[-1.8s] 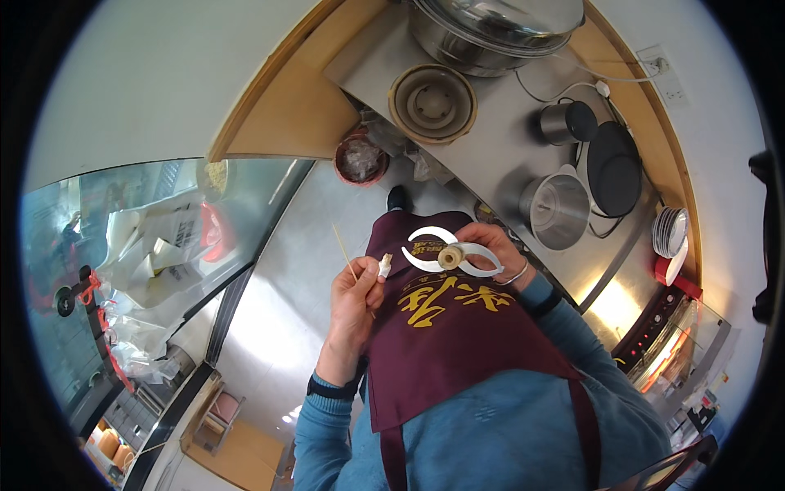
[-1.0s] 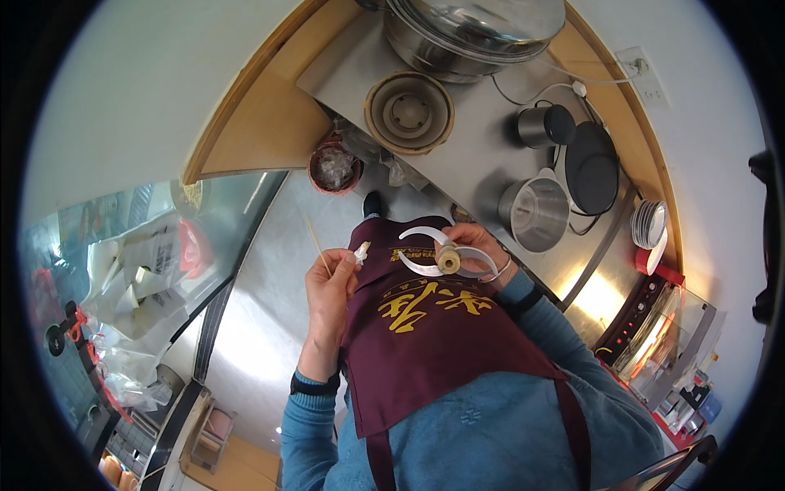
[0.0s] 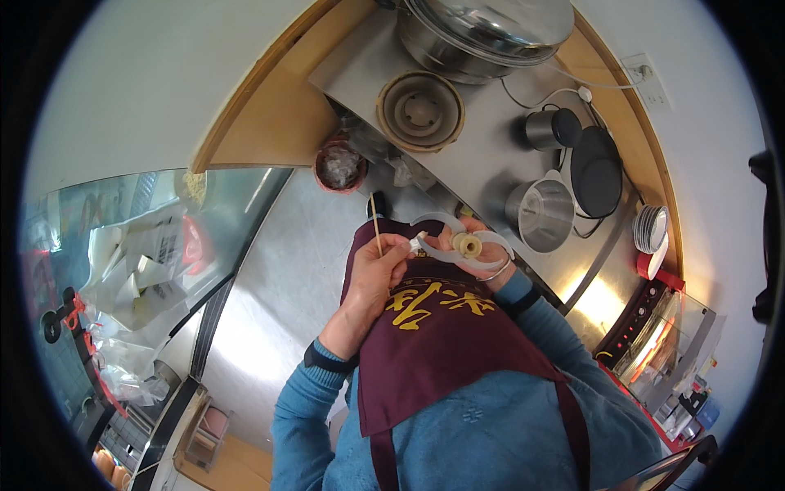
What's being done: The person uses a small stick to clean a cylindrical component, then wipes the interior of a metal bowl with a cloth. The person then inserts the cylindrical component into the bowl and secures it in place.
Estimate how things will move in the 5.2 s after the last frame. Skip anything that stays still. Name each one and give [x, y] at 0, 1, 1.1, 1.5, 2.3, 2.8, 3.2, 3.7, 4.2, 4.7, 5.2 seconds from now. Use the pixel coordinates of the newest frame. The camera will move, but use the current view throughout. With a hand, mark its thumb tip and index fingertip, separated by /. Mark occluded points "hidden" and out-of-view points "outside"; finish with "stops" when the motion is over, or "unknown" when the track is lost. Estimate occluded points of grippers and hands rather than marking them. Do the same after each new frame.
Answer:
chopper blade assembly with beige shaft: [466, 245] [444, 244] [439, 248] [433, 256] [436, 259] [440, 250] [437, 251] [451, 198] [458, 187] [470, 173] [448, 204]
thin wooden stick: [375, 226] [419, 273] [418, 270] [412, 271] [408, 276] [411, 267] [408, 267] [418, 260] [421, 251] [427, 251] [406, 252]
small white tissue wad: [416, 243] hidden hidden hidden hidden hidden hidden [438, 236] [440, 232] [448, 226] [449, 235]
left hand: [405, 244]/[406, 246] [380, 310]/[388, 293] [388, 306]/[393, 290] [384, 295]/[387, 287] [380, 286]/[384, 281] [379, 282]/[384, 276] [377, 279]/[381, 274] [396, 276]/[397, 270] [406, 265]/[407, 260] [408, 270]/[409, 265] [380, 275]/[384, 266]
right hand: [461, 242]/[450, 238] [458, 234]/[446, 226] [454, 236]/[444, 230] [451, 244]/[440, 238] [450, 243]/[438, 238] [454, 243]/[443, 233] [451, 238]/[439, 231] [458, 217]/[447, 198] [460, 216]/[455, 192] [472, 206]/[473, 187] [464, 213]/[455, 198]

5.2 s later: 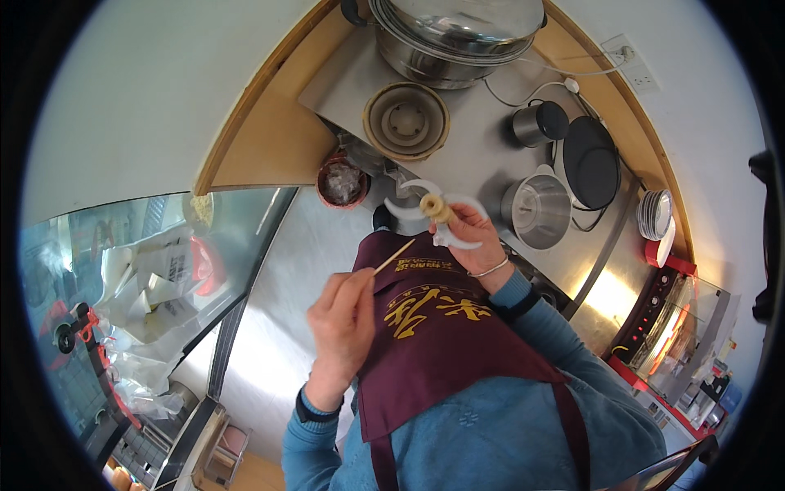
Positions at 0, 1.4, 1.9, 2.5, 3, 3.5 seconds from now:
chopper blade assembly with beige shaft: [437, 209] [418, 250] [416, 252] [423, 240] [445, 184] [441, 184]
thin wooden stick: [392, 257] [381, 268] [386, 266] [385, 257] [412, 260] [413, 258]
left hand: [369, 280]/[372, 271] [356, 287]/[364, 282] [364, 276]/[370, 274] [360, 270]/[362, 267] [386, 278]/[390, 273] [398, 276]/[400, 271]
right hand: [453, 216]/[443, 201] [439, 240]/[430, 231] [439, 242]/[430, 234] [445, 232]/[436, 222] [455, 210]/[442, 189] [448, 214]/[440, 190]

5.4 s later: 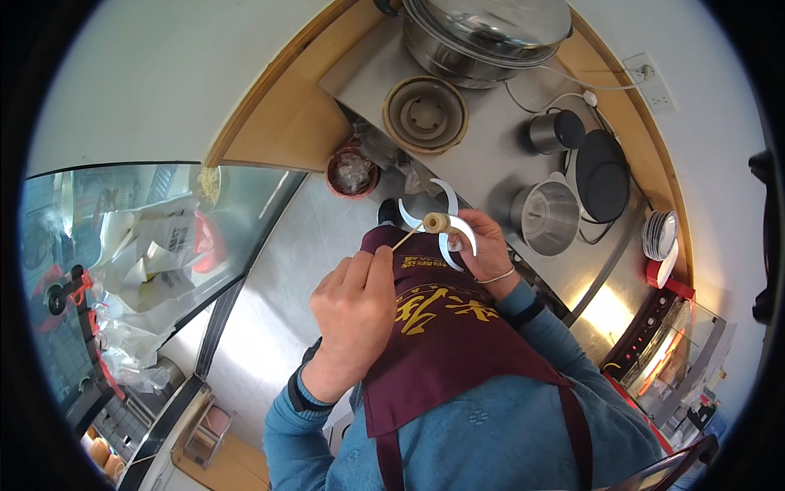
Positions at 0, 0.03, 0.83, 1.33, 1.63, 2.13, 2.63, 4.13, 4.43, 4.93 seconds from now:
chopper blade assembly with beige shaft: [439, 223] [440, 223] [426, 240] [428, 243] [429, 241] [451, 197] [454, 172] [419, 243] [420, 247] [413, 251]
thin wooden stick: [406, 237] [406, 238] [400, 249] [393, 253] [394, 250] [408, 252] [421, 240] [392, 244] [383, 248] [368, 255]
small white tissue wad: [454, 243] [454, 243] hidden hidden hidden [442, 237] [438, 223] hidden hidden hidden
left hand: [382, 264]/[385, 259] [381, 264]/[385, 259] [374, 270]/[377, 266] [371, 259]/[372, 256] [366, 257]/[365, 253] [373, 264]/[374, 260] [405, 255]/[407, 249] [363, 260]/[370, 252] [341, 254]/[358, 250] [333, 257]/[340, 255]
right hand: [461, 228]/[455, 213] [461, 230]/[456, 214] [452, 233]/[445, 224] [450, 235]/[442, 227] [451, 231]/[444, 222] [459, 213]/[451, 197] [459, 198]/[454, 183] [441, 235]/[428, 229] [440, 237]/[427, 232] [434, 239]/[418, 235]

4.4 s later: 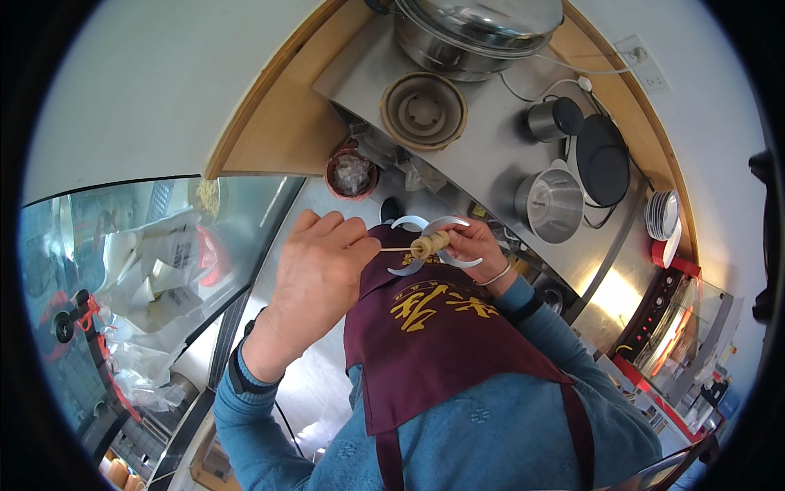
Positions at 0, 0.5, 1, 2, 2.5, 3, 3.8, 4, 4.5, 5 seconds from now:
chopper blade assembly with beige shaft: [429, 244] [423, 248] [422, 246] [435, 242] [428, 243] [436, 251] [522, 351] [532, 363] [480, 274] [471, 227]
thin wooden stick: [395, 249] [380, 257] [390, 249] [387, 246] [393, 251] [399, 255] [232, 241] [231, 243] [275, 246] [418, 256]
small white tissue wad: hidden hidden [444, 261] [447, 259] [448, 259] hidden hidden hidden hidden [462, 252]
left hand: [353, 258]/[370, 253] [344, 262]/[351, 259] [363, 280]/[367, 262] [343, 250]/[356, 241] [369, 278]/[375, 262] [357, 262]/[366, 252] [243, 274]/[247, 267] [240, 273]/[247, 268] [273, 271]/[279, 265] [385, 282]/[390, 274]
right hand: [449, 233]/[435, 228] [443, 235]/[426, 232] [444, 231]/[425, 235] [456, 222]/[435, 229] [451, 220]/[431, 231] [455, 224]/[438, 234] [520, 259]/[480, 301] [532, 271]/[496, 314] [492, 225]/[463, 245] [476, 206]/[464, 215]

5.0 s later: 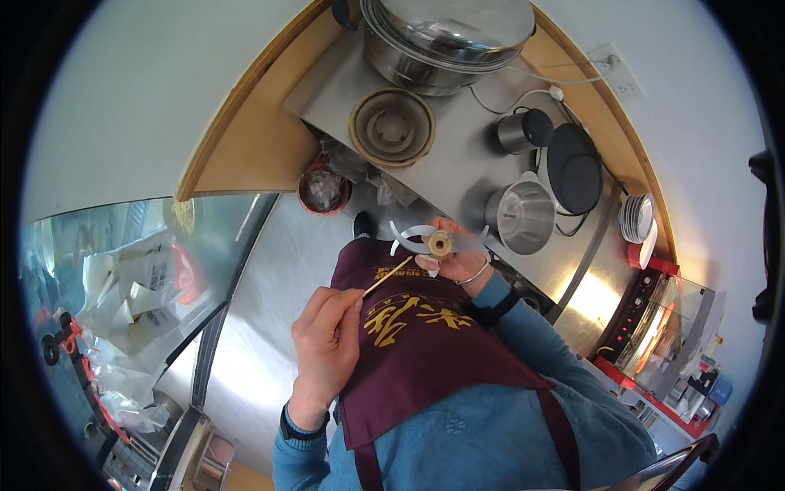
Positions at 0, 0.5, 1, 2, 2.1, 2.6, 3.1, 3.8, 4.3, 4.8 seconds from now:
chopper blade assembly with beige shaft: [440, 243] [444, 241] [435, 247] [422, 252] [421, 251] [428, 237] [445, 198] [440, 185] [436, 222] [418, 245]
thin wooden stick: [386, 276] [411, 270] [410, 262] [400, 266] [398, 262] [401, 251] [405, 262] [400, 258] [370, 247] [395, 258]
small white tissue wad: [432, 269] [435, 269] [435, 270] hidden hidden [429, 262] [423, 240] [418, 237] [421, 250] [425, 252]
left hand: [354, 303]/[359, 295] [378, 301]/[392, 279] [388, 300]/[396, 271] [389, 297]/[385, 283] [388, 294]/[384, 280] [382, 292]/[379, 265] [384, 281]/[389, 271] [383, 274]/[387, 267] [344, 280]/[348, 267] [376, 295]/[381, 267]
right hand: [445, 222]/[433, 231] [448, 222]/[440, 234] [447, 223]/[437, 238] [440, 230]/[427, 234] [440, 232]/[427, 236] [447, 229]/[433, 225] [451, 208]/[438, 203] [451, 201]/[437, 187] [450, 227]/[439, 210] [439, 234]/[430, 224]

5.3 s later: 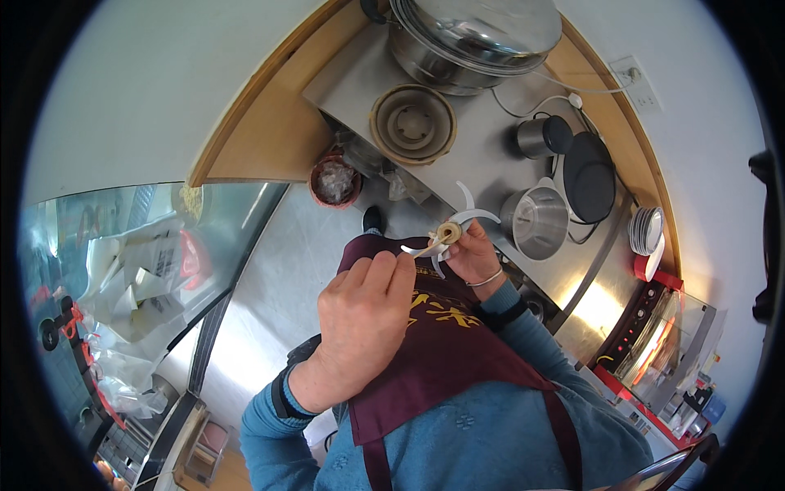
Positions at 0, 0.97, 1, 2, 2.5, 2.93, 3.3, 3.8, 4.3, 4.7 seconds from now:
chopper blade assembly with beige shaft: [449, 232] [444, 232] [444, 232] [437, 224] [451, 218] [431, 228] [410, 245] [417, 227] [459, 190] [470, 162]
thin wooden stick: [424, 250] [421, 246] [421, 244] [415, 232] [406, 261] [382, 245] [421, 227] [409, 205] [384, 178] [397, 175]
small white tissue wad: [444, 254] [441, 252] [442, 251] [438, 249] [438, 244] [434, 250] [431, 262] [438, 256] [456, 229] [459, 201]
left hand: [392, 285]/[404, 260] [388, 283]/[400, 257] [387, 283]/[399, 256] [389, 274]/[392, 248] [375, 285]/[380, 276] [364, 272]/[362, 265] [403, 256]/[395, 236] [388, 235]/[386, 217] [366, 199]/[368, 196] [380, 190]/[380, 191]
right hand: [461, 233]/[452, 218] [460, 238]/[449, 220] [460, 239]/[448, 220] [456, 234]/[451, 225] [456, 229]/[445, 215] [452, 238]/[451, 233] [438, 247]/[437, 248] [445, 237]/[441, 220] [468, 207]/[465, 199] [476, 176]/[471, 175]

